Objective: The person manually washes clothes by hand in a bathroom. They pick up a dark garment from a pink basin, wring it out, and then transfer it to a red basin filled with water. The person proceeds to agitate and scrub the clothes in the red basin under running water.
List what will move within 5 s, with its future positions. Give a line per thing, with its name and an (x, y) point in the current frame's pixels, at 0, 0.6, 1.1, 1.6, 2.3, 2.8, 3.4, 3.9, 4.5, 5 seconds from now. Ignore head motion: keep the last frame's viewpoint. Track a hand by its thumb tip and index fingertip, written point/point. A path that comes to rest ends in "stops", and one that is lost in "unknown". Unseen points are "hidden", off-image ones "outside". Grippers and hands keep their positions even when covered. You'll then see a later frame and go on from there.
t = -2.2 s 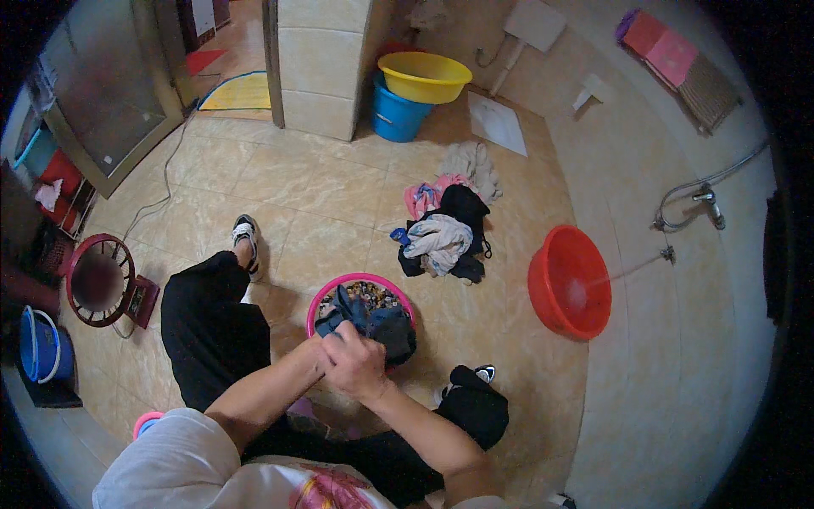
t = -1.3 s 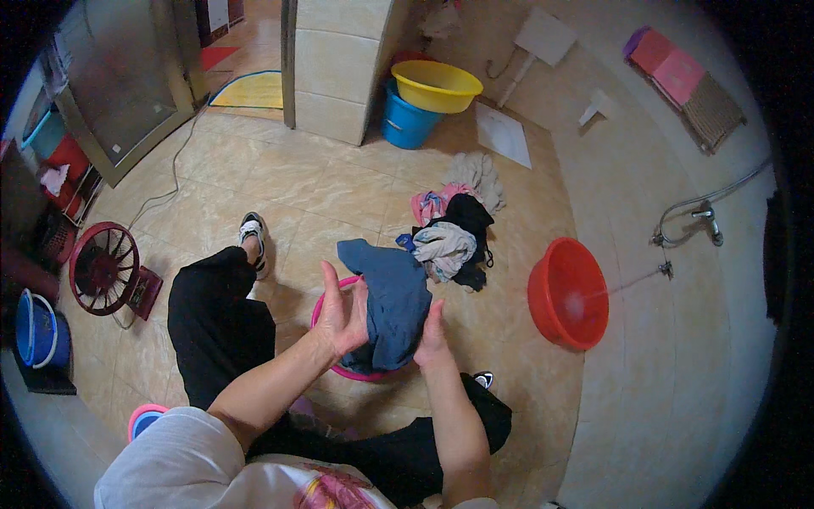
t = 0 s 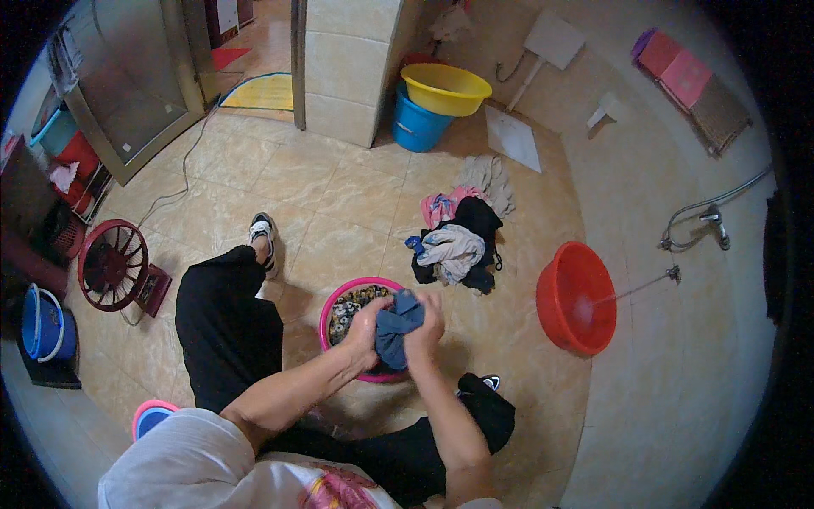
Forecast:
dark blue garment: (397, 328) (354, 331) (408, 330) (396, 317) (373, 323) (390, 330) (369, 344) (380, 331) (373, 337) (408, 322)
left hand: (386, 292)/(394, 301) (377, 299)/(388, 305) (387, 295)/(402, 308) (368, 289)/(377, 286) (360, 270)/(379, 290) (371, 297)/(383, 304) (378, 297)/(384, 306) (375, 294)/(374, 303) (380, 296)/(388, 305) (394, 328)/(402, 316)
right hand: (393, 309)/(400, 310) (367, 318)/(379, 321) (426, 288)/(421, 284) (462, 289)/(462, 284) (374, 321)/(379, 305) (350, 333)/(358, 337) (369, 319)/(375, 323) (341, 336)/(350, 335) (373, 312)/(377, 315) (460, 278)/(464, 279)

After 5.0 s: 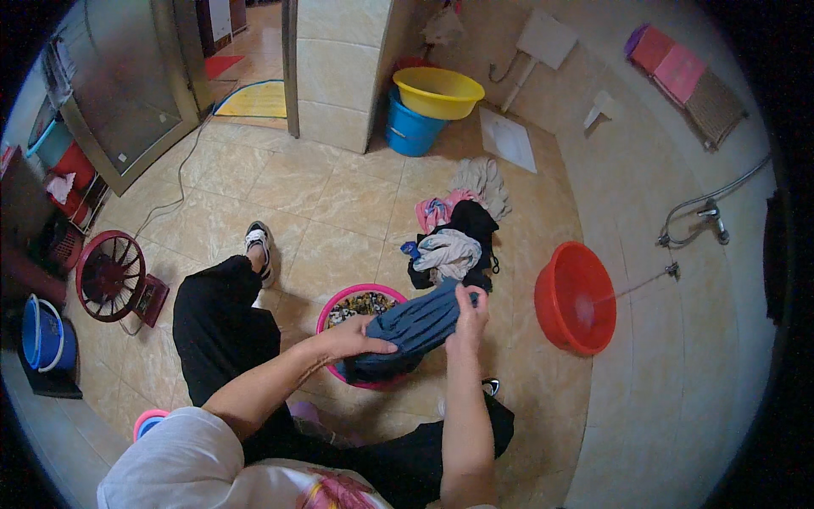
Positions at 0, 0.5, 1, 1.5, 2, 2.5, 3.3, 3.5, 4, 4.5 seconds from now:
dark blue garment: (407, 331) (395, 335) (382, 348) (385, 344) (379, 349) (392, 340) (371, 303) (392, 319) (412, 318) (389, 316)
left hand: (393, 337)/(401, 325) (364, 296)/(375, 296) (381, 306)/(393, 315) (357, 298)/(364, 313) (375, 311)/(391, 321) (376, 305)/(390, 313) (330, 237)/(370, 244) (345, 272)/(359, 279) (368, 297)/(383, 299) (352, 268)/(393, 269)
right hand: (459, 286)/(463, 287) (356, 330)/(368, 324) (384, 311)/(387, 318) (337, 352)/(341, 355) (378, 317)/(381, 324) (352, 346)/(362, 353) (392, 325)/(408, 312) (449, 298)/(430, 289) (493, 299)/(472, 284) (417, 322)/(427, 294)

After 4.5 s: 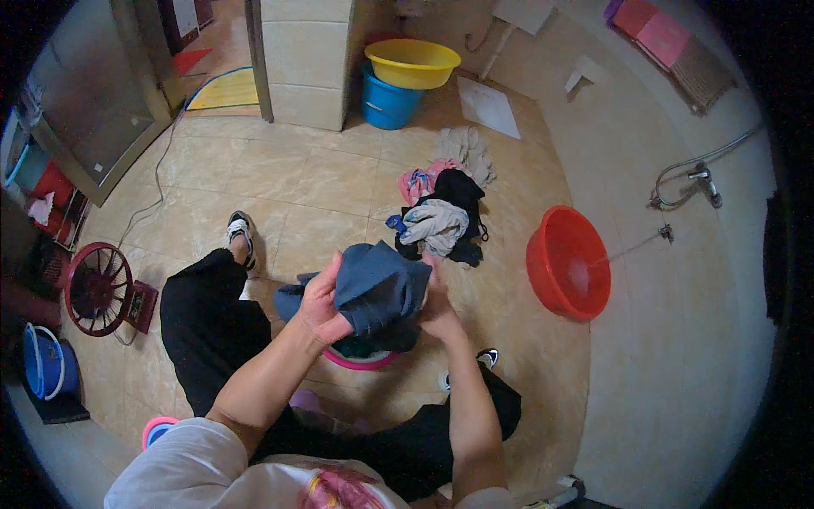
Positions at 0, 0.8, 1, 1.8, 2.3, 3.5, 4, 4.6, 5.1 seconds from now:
dark blue garment: (376, 295) (400, 290) (371, 308) (392, 309) (372, 337) (380, 305) (406, 289) (413, 292) (429, 298)
left hand: (331, 249)/(375, 246) (369, 264)/(385, 272) (365, 259)/(377, 276) (359, 276)/(373, 287) (368, 297)/(377, 304) (361, 301)/(394, 285) (379, 317)/(377, 314) (359, 303)/(378, 281) (392, 292)/(394, 275)
right hand: (407, 298)/(416, 269) (362, 305)/(366, 304) (375, 283)/(378, 293) (335, 324)/(342, 329) (371, 288)/(375, 293) (428, 286)/(406, 286) (471, 255)/(458, 252) (497, 256)/(488, 233) (522, 264)/(515, 236)

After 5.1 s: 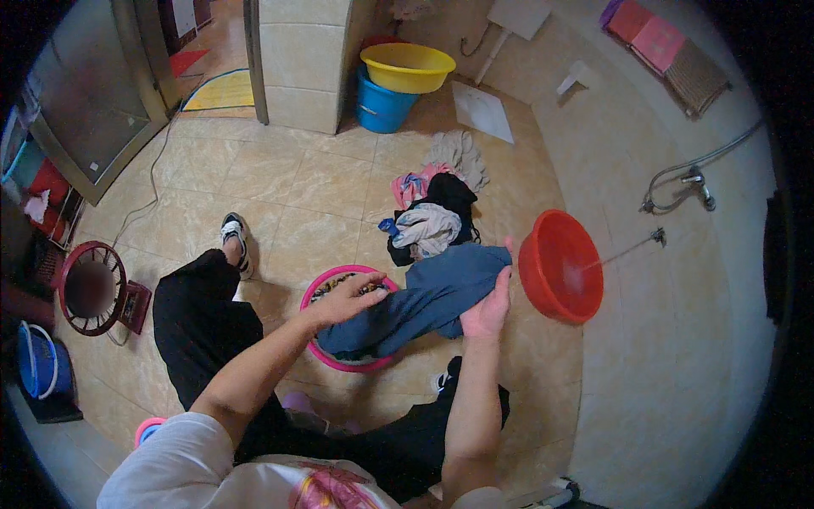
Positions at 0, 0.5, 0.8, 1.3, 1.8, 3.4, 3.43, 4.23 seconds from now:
dark blue garment: (420, 300) (433, 291) (411, 321) (439, 311) (434, 305) (379, 325) stops
left hand: (383, 293)/(385, 277) (372, 268)/(393, 265) (405, 278)/(432, 272) (401, 324)/(397, 321) (383, 280)/(394, 287) (347, 295)/(356, 307) (350, 294)/(359, 306) (374, 298)/(382, 307)
right hand: (512, 266)/(505, 239) (532, 270)/(521, 243) (455, 272)/(431, 251) (524, 278)/(506, 263) (521, 274)/(500, 258) (331, 330)/(341, 333) (335, 325)/(345, 329) (392, 283)/(389, 290)

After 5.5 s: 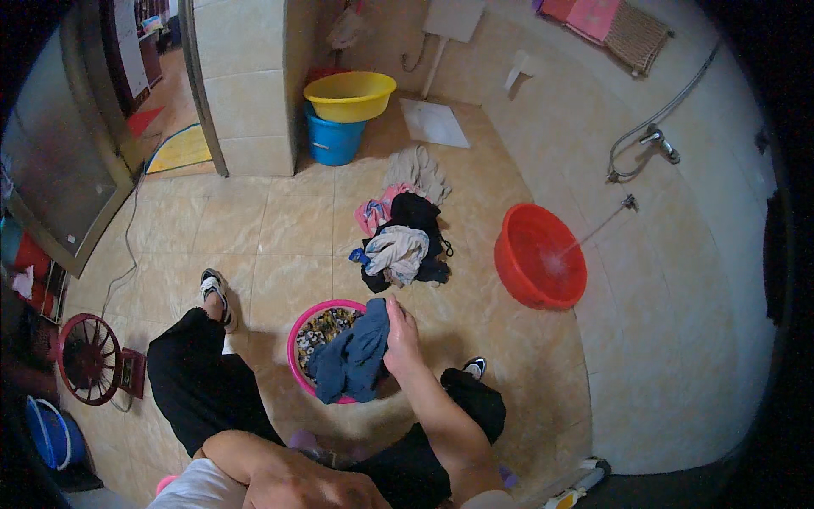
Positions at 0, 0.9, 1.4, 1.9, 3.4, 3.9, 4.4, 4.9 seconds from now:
dark blue garment: (354, 356) (357, 341) (378, 345) (363, 382) (355, 331) (340, 363) (345, 347) (376, 335)
left hand: outside (327, 304)/(342, 301) (324, 313)/(338, 324) (343, 327)/(367, 336) (310, 300)/(326, 310) (344, 324)/(358, 331) (336, 312)/(355, 320) (345, 367)/(341, 350)
right hand: (392, 299)/(380, 302) (384, 305)/(380, 307) (316, 363)/(321, 359) (340, 327)/(346, 327) (311, 352)/(316, 348) (347, 319)/(349, 318) (347, 319)/(360, 285) (420, 278)/(429, 272)

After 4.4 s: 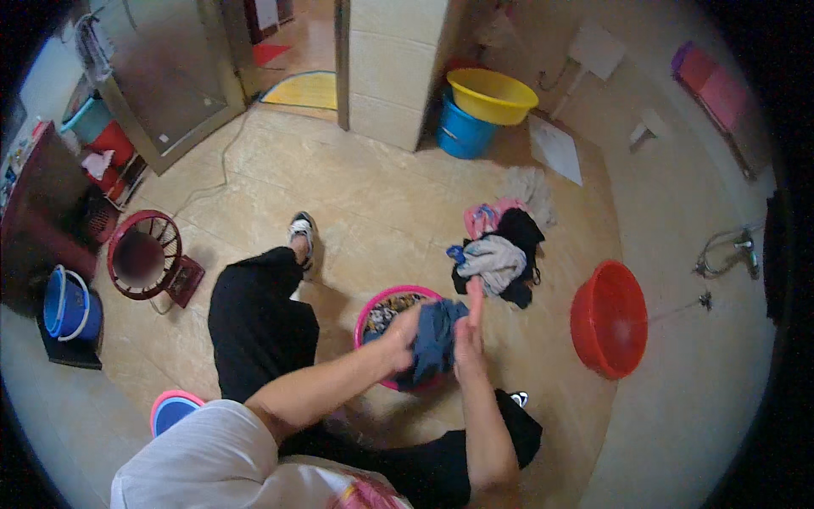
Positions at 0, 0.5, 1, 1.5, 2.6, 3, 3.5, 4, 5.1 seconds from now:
dark blue garment: (432, 340) (460, 337) (428, 319) (412, 360) (418, 326) (408, 304) (420, 319) (428, 329) (421, 355)
left hand: (435, 302)/(450, 316) (415, 356)/(416, 338) (409, 276)/(426, 280) (426, 312)/(435, 323) (403, 277)/(437, 283) (383, 265)/(421, 266) (370, 273)/(391, 260) (420, 302)/(433, 306) (431, 320)/(443, 328)
right hand: (450, 314)/(470, 286) (527, 300)/(532, 297) (403, 346)/(402, 325) (419, 329)/(426, 328) (459, 318)/(444, 306) (405, 366)/(430, 317) (479, 312)/(483, 292) (430, 315)/(437, 317) (450, 315)/(449, 325)

